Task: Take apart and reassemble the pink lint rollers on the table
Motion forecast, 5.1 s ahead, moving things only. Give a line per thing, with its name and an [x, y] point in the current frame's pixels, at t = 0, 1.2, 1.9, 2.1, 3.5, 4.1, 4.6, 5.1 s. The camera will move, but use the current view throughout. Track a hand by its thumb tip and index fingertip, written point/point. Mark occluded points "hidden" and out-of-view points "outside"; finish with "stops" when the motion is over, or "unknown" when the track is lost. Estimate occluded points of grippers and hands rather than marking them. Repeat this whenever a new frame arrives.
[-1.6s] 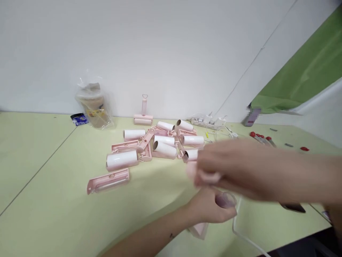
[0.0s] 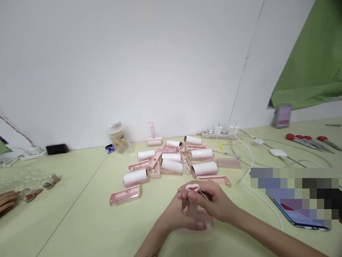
pink lint roller: hidden [203, 232] [203, 234] [202, 233] [166, 131] [168, 134] stops
pink handle cap with hanging loop: [192, 188] [191, 191] [192, 192] [191, 190] [166, 116] [168, 120] stops
pink roller housing: [126, 194] [126, 194] [126, 194] [126, 194] [126, 194] [126, 194] [154, 194] [183, 193]
translucent pink handle tube: [127, 198] [127, 198] [127, 198] [127, 198] [127, 198] [127, 198] [156, 198] [185, 198]
pink roller housing: [214, 180] [214, 180] [214, 180] [214, 180] [214, 180] [214, 180] [199, 183] [206, 184]
right hand: [189, 195]/[183, 202] [187, 192]/[179, 194] [183, 197]/[184, 210] [182, 197]/[183, 205] [168, 132]/[168, 129] unknown

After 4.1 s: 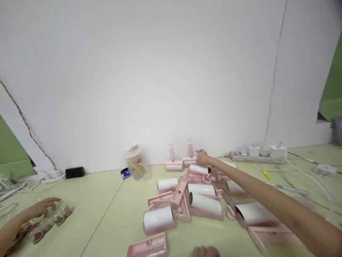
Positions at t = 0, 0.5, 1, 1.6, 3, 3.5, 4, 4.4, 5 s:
pink roller housing: [147, 246] [187, 251] outside [224, 240] stops
translucent pink handle tube: [155, 254] outside outside [224, 247] stops
white adhesive roll: [159, 218] [159, 218] [159, 218] [159, 216] outside outside outside outside outside
translucent roller cover: [161, 229] [161, 229] [161, 229] [163, 227] outside outside stops
pink roller housing: [275, 238] [256, 237] [264, 237] [275, 245] outside stops

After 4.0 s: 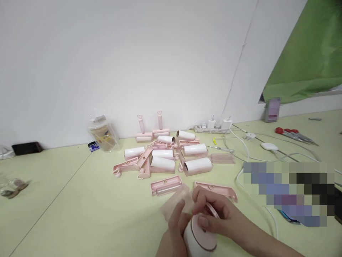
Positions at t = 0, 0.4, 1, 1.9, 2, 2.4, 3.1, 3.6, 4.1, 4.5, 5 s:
pink roller housing: [167, 185] [167, 185] [167, 185] hidden hidden hidden hidden [160, 188] [161, 173] [163, 168] [167, 166]
white adhesive roll: [197, 241] [196, 240] [157, 208] [169, 178] [171, 175] [168, 177] [170, 167] [127, 185] [134, 188] [136, 190] [137, 191]
round pink roll end cap: [204, 232] [202, 230] [200, 198] [172, 188] [173, 186] [171, 187] [171, 189] [127, 206] [135, 205] [137, 208] [137, 208]
left hand: [201, 249]/[176, 201] [197, 248]/[186, 208] [159, 189]/[155, 186] unknown
right hand: [199, 221]/[198, 216] [196, 215]/[199, 219] [201, 194]/[196, 181] [175, 188]/[169, 174] [175, 187]/[169, 172] [177, 184]/[163, 180] [175, 190]/[168, 182] [166, 181]/[166, 183] [168, 173]/[164, 168] [170, 175]/[167, 169] [168, 172]/[169, 169]

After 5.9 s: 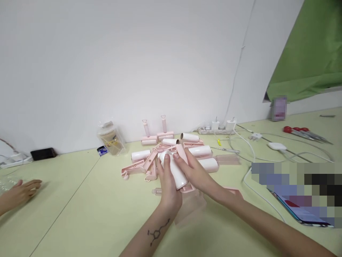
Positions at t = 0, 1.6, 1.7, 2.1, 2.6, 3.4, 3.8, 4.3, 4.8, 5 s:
pink roller housing: [182, 155] [192, 245] [190, 243] [187, 220] [182, 196] [165, 215] [175, 217] [174, 218] [169, 221] [167, 222]
translucent pink handle tube: [159, 191] [159, 191] [159, 191] [159, 191] [159, 191] [159, 191] [157, 197] [168, 201] [174, 210] [178, 211]
white adhesive roll: [175, 171] [178, 239] [178, 237] [176, 215] [170, 198] [166, 225] [176, 228] [174, 228] [169, 231] [169, 233]
translucent roller cover: [191, 208] [191, 208] [191, 208] [191, 208] [191, 208] [177, 231] [182, 233] [181, 232] [176, 235] [175, 237]
left hand: [168, 156]/[167, 154] outside/[187, 211] [184, 256]/[189, 212] [180, 233]/[183, 188] [182, 213]/[167, 172] [172, 238]/[165, 202] [169, 239]/[170, 211] [170, 238]/[163, 200] stops
right hand: [175, 153]/[172, 150] [204, 231]/[199, 235] [201, 228]/[196, 233] [202, 229]/[178, 194] [185, 188]/[181, 183] [180, 226]/[174, 215] [174, 201]/[174, 192] [185, 204]/[179, 197] [191, 219]/[176, 214] [193, 222]/[178, 223]

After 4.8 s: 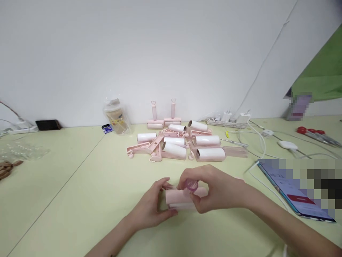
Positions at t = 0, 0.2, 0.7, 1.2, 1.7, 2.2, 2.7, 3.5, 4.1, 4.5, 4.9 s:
pink roller housing: [182, 197] [180, 198] [179, 195] [191, 196] [191, 196] [191, 195] [194, 196] [193, 196] [192, 196] [193, 199] [196, 207]
translucent pink handle tube: [191, 188] [193, 189] [187, 181] [192, 184] [192, 184] [189, 183] [189, 186] stops
white adhesive roll: [182, 206] [182, 207] [182, 205] [194, 206] [194, 206] [192, 203] [194, 201] [193, 203] [193, 202] [193, 204] [190, 217]
translucent roller cover: [184, 210] [185, 211] [185, 209] [195, 212] [195, 212] [192, 207] [194, 205] [193, 207] [193, 205] [192, 207] [190, 221]
pink handle cap with hanging loop: [131, 155] [131, 155] [131, 155] [129, 156] [194, 156] [191, 168] [192, 169] [190, 164] [191, 168] stops
left hand: [173, 213]/[169, 180] [173, 213]/[168, 179] [173, 214]/[165, 176] [132, 153]/[131, 154] [199, 154]/[193, 159] [178, 155]/[195, 162] [207, 172]/[192, 166] [188, 164]/[195, 182] [193, 172]/[191, 174] [192, 169]/[190, 173] [178, 167]/[189, 191]
right hand: [198, 198]/[184, 192] [199, 201]/[185, 200] [187, 194]/[177, 183] [221, 153]/[218, 129] [192, 169]/[188, 160] [189, 172]/[187, 172] [192, 177]/[196, 178] [181, 175]/[168, 180] [185, 179]/[178, 187] [182, 178]/[173, 186] [179, 172]/[167, 174]

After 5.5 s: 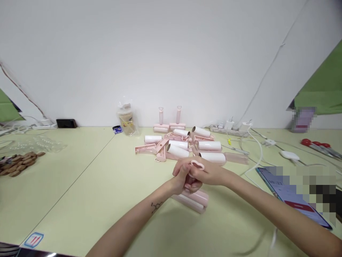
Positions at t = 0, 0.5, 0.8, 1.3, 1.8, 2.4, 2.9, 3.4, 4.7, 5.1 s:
pink roller housing: [195, 196] [193, 195] [193, 192] [190, 186] [192, 188] [185, 185] [150, 122] [156, 128] stops
translucent pink handle tube: [191, 178] [190, 178] [190, 178] [189, 177] [189, 176] [183, 176] [148, 112] [155, 119] stops
white adhesive roll: [191, 203] [189, 201] [189, 198] [188, 191] [189, 194] [185, 193] [151, 127] [157, 132] stops
translucent roller cover: [190, 208] [188, 205] [188, 202] [187, 195] [188, 197] [186, 197] [151, 129] [157, 134] stops
pink roller housing: [240, 180] [240, 180] [240, 180] [240, 180] [240, 180] [240, 180] [229, 173] [219, 168] [242, 177] [242, 177]
pink handle cap with hanging loop: [197, 164] [196, 163] [194, 162] [190, 161] [193, 162] [186, 163] [148, 103] [155, 111] stops
white adhesive roll: [178, 151] [178, 151] [178, 151] [178, 151] [178, 151] [178, 151] [178, 151] [178, 151] [195, 180] [202, 181]
translucent roller cover: [176, 157] [176, 157] [176, 157] [176, 157] [176, 157] [176, 157] [176, 157] [176, 157] [183, 178] [176, 158]
left hand: [183, 163]/[190, 184] [200, 163]/[193, 176] unknown
right hand: [186, 170]/[175, 177] [181, 167]/[172, 177] [181, 173]/[173, 180] [185, 175]/[182, 171] [188, 170]/[179, 160] [218, 170]/[209, 158] unknown

